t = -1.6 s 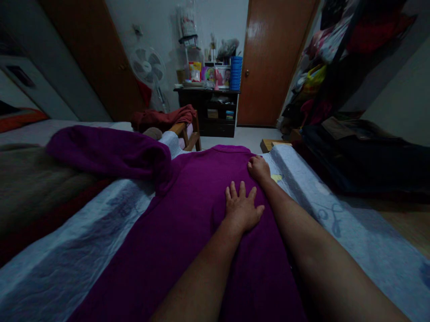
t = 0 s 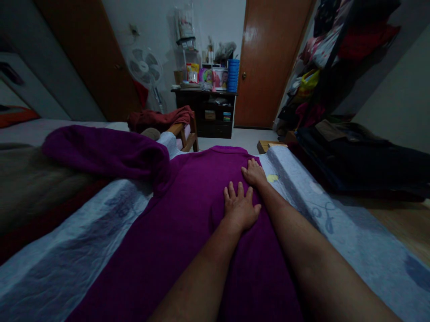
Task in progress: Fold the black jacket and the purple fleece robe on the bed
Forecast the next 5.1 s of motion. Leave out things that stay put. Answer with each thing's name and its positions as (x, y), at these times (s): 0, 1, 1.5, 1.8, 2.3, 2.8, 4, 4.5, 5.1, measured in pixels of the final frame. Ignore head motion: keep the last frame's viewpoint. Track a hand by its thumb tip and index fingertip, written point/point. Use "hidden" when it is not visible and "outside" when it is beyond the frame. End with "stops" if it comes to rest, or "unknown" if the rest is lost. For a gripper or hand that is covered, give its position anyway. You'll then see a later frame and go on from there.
right hand: (242, 167)/(249, 160) (249, 163)/(249, 161) (250, 166)/(248, 165) (248, 176)/(247, 175) (248, 181)/(250, 172) (245, 176)/(251, 167) (245, 166)/(253, 161) (246, 166)/(248, 158) (249, 177)/(249, 169)

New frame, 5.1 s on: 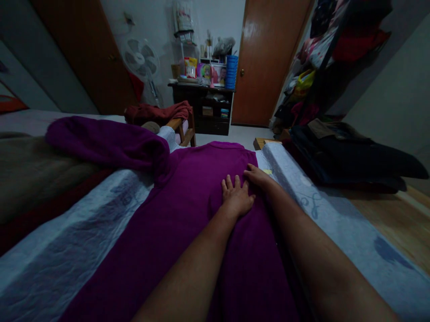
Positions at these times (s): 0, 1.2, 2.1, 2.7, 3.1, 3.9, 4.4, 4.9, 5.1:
purple fleece robe: (195, 207) (195, 210) (201, 218) (201, 220) (203, 222) (206, 226) (205, 233) stops
left hand: (255, 195)/(247, 180) (247, 193)/(246, 179) (249, 193)/(246, 180) (247, 193)/(245, 180) (246, 193)/(245, 180) (248, 194)/(248, 189) (255, 220)/(252, 201) (250, 261)/(249, 229) (252, 259)/(250, 232)
right hand: (245, 171)/(245, 164) (251, 178)/(247, 171) (252, 194)/(251, 183) (254, 211)/(252, 196) (253, 217)/(255, 200) (259, 242)/(262, 219) stops

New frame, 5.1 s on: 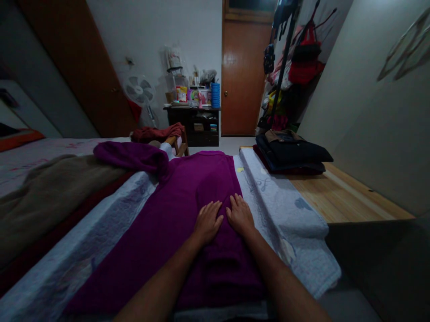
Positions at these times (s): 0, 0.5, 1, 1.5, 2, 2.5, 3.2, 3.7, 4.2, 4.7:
left hand: (222, 216)/(222, 203) (215, 207)/(220, 207) (213, 209)/(220, 206) (214, 212)/(219, 204) (220, 217)/(221, 204) (222, 222)/(229, 210) (224, 221)/(228, 210) (233, 231)/(230, 211) (233, 231)/(230, 211) unknown
right hand: (228, 209)/(231, 196) (228, 222)/(227, 208) (220, 234)/(218, 223) (226, 228)/(226, 230) (224, 262)/(222, 236) (236, 256)/(223, 235) (235, 261)/(230, 250) (237, 238)/(236, 230) (236, 240)/(236, 227) (237, 240)/(235, 226)

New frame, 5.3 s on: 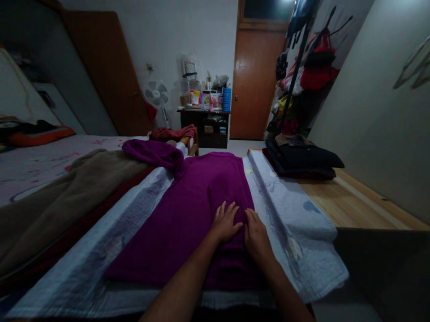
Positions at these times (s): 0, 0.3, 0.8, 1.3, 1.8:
left hand: (242, 224)/(239, 208) (240, 222)/(238, 208) (238, 233)/(239, 218) stops
right hand: (249, 226)/(244, 214) (248, 233)/(242, 218) (249, 234)/(242, 218) (250, 236)/(246, 225) (246, 236)/(248, 223)

